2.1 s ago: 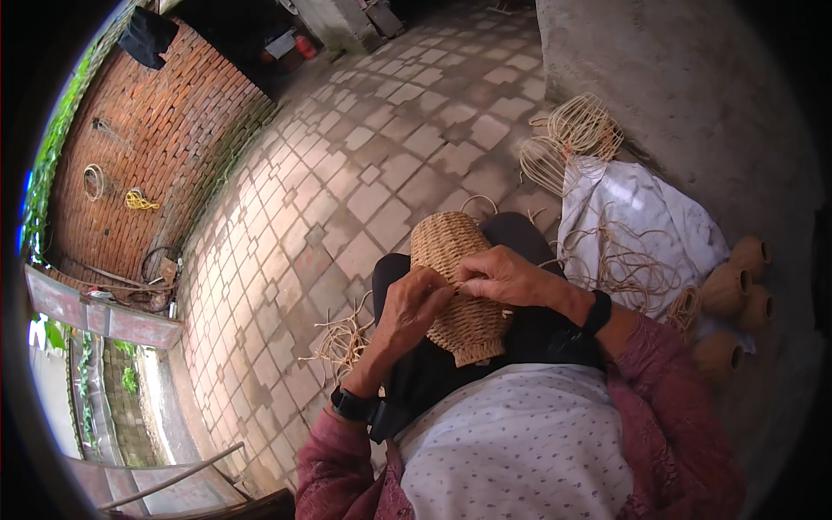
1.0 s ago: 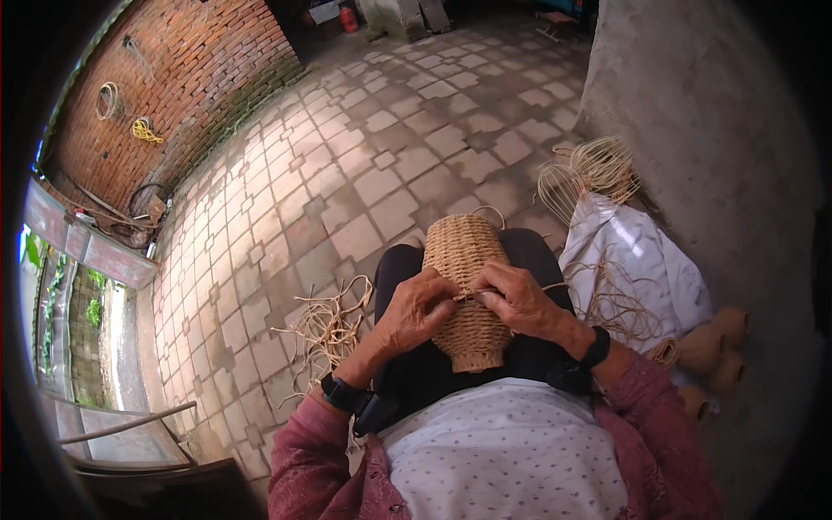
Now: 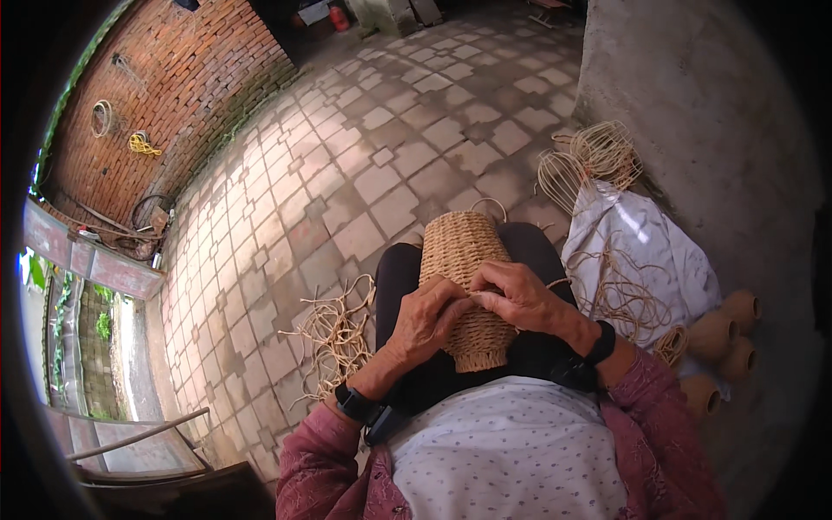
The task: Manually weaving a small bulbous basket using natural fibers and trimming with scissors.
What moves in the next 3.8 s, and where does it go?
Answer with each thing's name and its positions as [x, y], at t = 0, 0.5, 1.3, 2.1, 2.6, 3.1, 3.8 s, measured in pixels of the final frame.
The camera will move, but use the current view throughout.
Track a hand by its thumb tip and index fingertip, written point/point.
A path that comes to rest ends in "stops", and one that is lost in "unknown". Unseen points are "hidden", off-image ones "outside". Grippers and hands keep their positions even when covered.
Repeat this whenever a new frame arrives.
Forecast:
bulbous woven fiber basket: [468, 290] [469, 288] [477, 280] [473, 280] [475, 282] [475, 280] [474, 271]
twisted fiber weaving strand: [551, 283] [499, 294] [516, 247] [504, 285] [506, 288] [510, 287] [510, 279]
left hand: [468, 305]/[460, 298] [445, 314]/[440, 312] [466, 275]/[465, 294] [439, 310]/[444, 299] [464, 313]/[469, 300] [476, 299]/[480, 298] [471, 306]/[476, 306]
right hand: [477, 300]/[480, 291] [501, 299]/[510, 293] [524, 223]/[529, 255] [523, 240]/[529, 273] [524, 240]/[530, 272] [524, 230]/[530, 260] [508, 227]/[526, 256]

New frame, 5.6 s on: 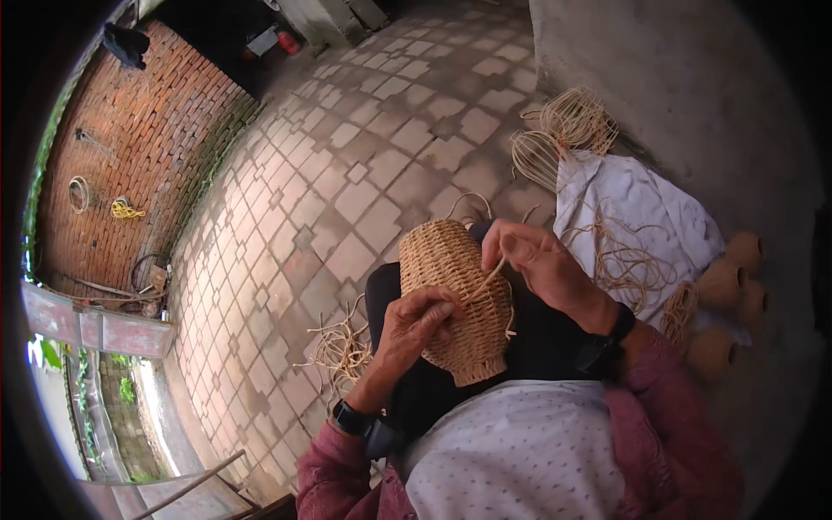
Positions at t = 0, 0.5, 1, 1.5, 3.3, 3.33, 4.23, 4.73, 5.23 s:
twisted fiber weaving strand: [495, 270] [418, 244] [488, 239] [492, 247] [490, 244] [490, 244] [509, 244] [507, 248] [501, 239]
right hand: [502, 232]/[508, 265] [420, 250]/[431, 236] [472, 307]/[466, 294] [466, 293]/[458, 283] [474, 302]/[467, 291] [475, 302]/[468, 290] [483, 292]/[482, 286] [476, 291]/[480, 286] [472, 282]/[479, 276]

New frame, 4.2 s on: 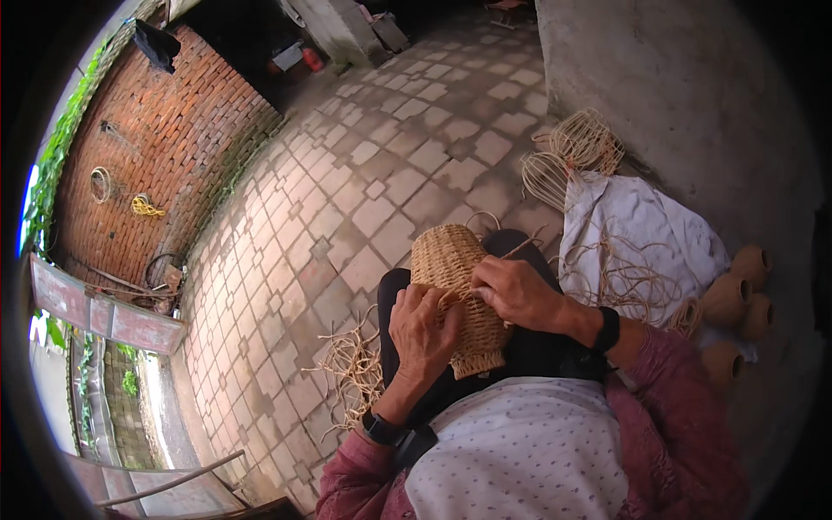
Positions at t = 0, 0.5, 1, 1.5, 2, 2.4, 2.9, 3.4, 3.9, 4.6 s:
bulbous woven fiber basket: [459, 299] [459, 302] [456, 292] [460, 297] [460, 296] [460, 298] [461, 299] [461, 299] [461, 299] [440, 304]
twisted fiber weaving strand: [510, 253] [507, 258] [503, 250] [504, 262] [506, 262] [501, 271] [493, 281] [508, 297] [509, 310] [509, 310]
left hand: [457, 303]/[448, 299] [461, 305]/[454, 296] [457, 305]/[450, 292] [429, 320]/[430, 305] [457, 305]/[460, 294] [467, 306]/[473, 304] [468, 307]/[464, 300] [444, 301]/[449, 285] [438, 321]/[450, 308] [399, 322]/[409, 318]
right hand: [482, 293]/[480, 287] [475, 292]/[478, 287] [472, 284]/[478, 278] [457, 340]/[455, 324] [495, 300]/[491, 305] [480, 323]/[482, 326] [471, 344]/[479, 340] [512, 342]/[499, 334] [613, 266]/[610, 264] [581, 363]/[581, 364]

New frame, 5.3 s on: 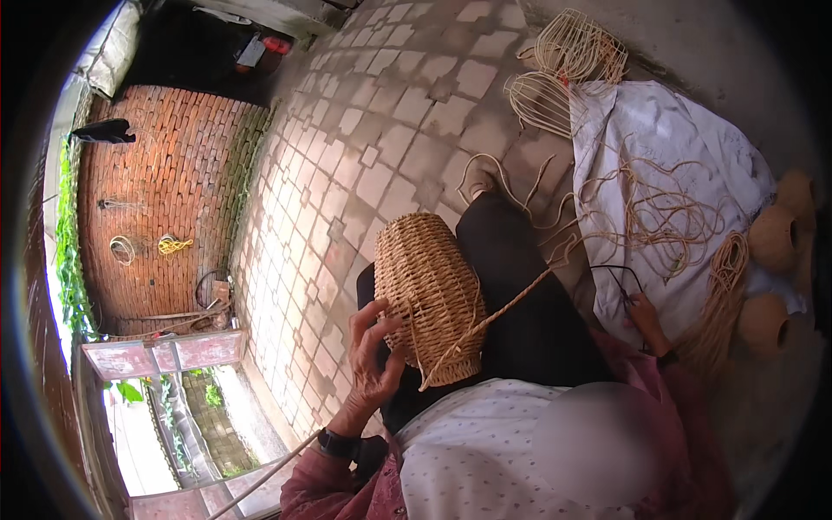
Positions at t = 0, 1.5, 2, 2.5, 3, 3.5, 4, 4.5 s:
dark metal scissors: [629, 303] [449, 297] [479, 301] [501, 319] [501, 314] [497, 313] [496, 317] [492, 324]
twisted fiber weaving strand: [489, 320] [358, 256] [391, 221] stops
left hand: [398, 346]/[399, 321] [345, 293]/[348, 279] [422, 314]/[412, 305] [426, 322]/[420, 316] [424, 318]/[417, 310] [427, 315]/[424, 307] [428, 329]/[418, 326] [412, 321]/[404, 316]
right hand: [628, 307]/[630, 296] [461, 332]/[468, 294] [481, 342]/[489, 306] [516, 357]/[511, 315] [518, 349]/[511, 310] [516, 348]/[508, 310] [516, 353]/[508, 316] [518, 356]/[503, 322]

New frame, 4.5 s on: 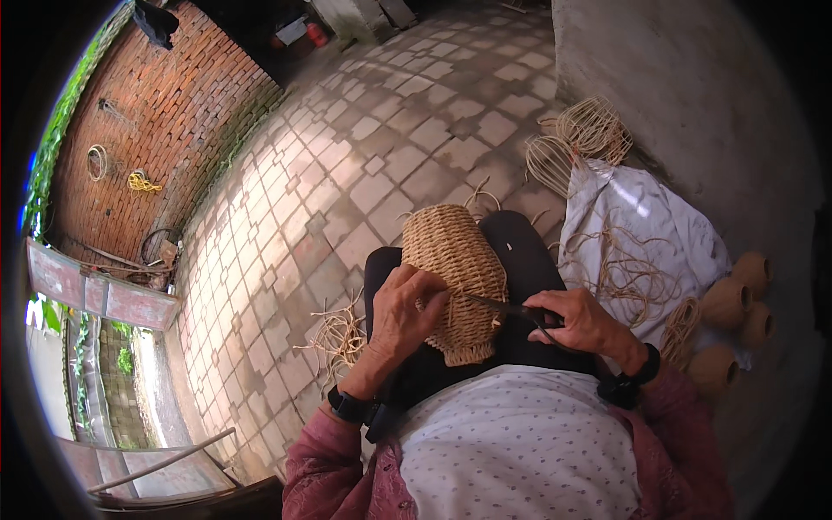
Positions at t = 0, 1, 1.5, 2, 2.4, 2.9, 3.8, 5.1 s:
dark metal scissors: [515, 309] [515, 296] [484, 284] [537, 273] [528, 301] [521, 309] [536, 304] [532, 308]
left hand: [441, 292]/[435, 285] [450, 288]/[446, 283] [453, 288]/[447, 284] [437, 307]/[430, 302] [450, 310]/[442, 307] [443, 308]/[439, 300] [442, 299]/[440, 292] [449, 296]/[442, 290]
right hand: [532, 343]/[527, 307] [535, 321]/[533, 294] [508, 278]/[509, 267] [550, 300]/[555, 275] [543, 331]/[543, 305] [535, 338]/[532, 309] [551, 326]/[556, 304] [547, 332]/[557, 311]

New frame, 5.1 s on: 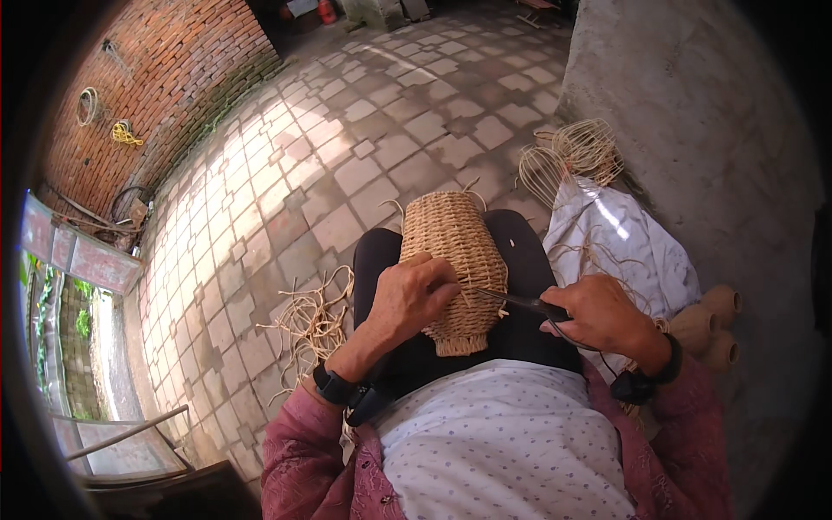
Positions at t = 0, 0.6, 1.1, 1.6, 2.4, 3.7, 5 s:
dark metal scissors: [533, 304] [536, 325] [533, 337] [550, 312] [514, 293] [514, 294] [518, 302]
left hand: [450, 284]/[444, 277] [452, 278]/[451, 269] [452, 274]/[454, 264] [443, 289]/[442, 275] [447, 296]/[448, 285] [451, 302]/[453, 287] [453, 298]/[456, 289]
right hand: [545, 329]/[556, 310] [542, 353]/[547, 328] [540, 359]/[549, 339] [549, 339]/[553, 310] [537, 316]/[536, 292] [538, 313]/[542, 297] [536, 324]/[538, 303]

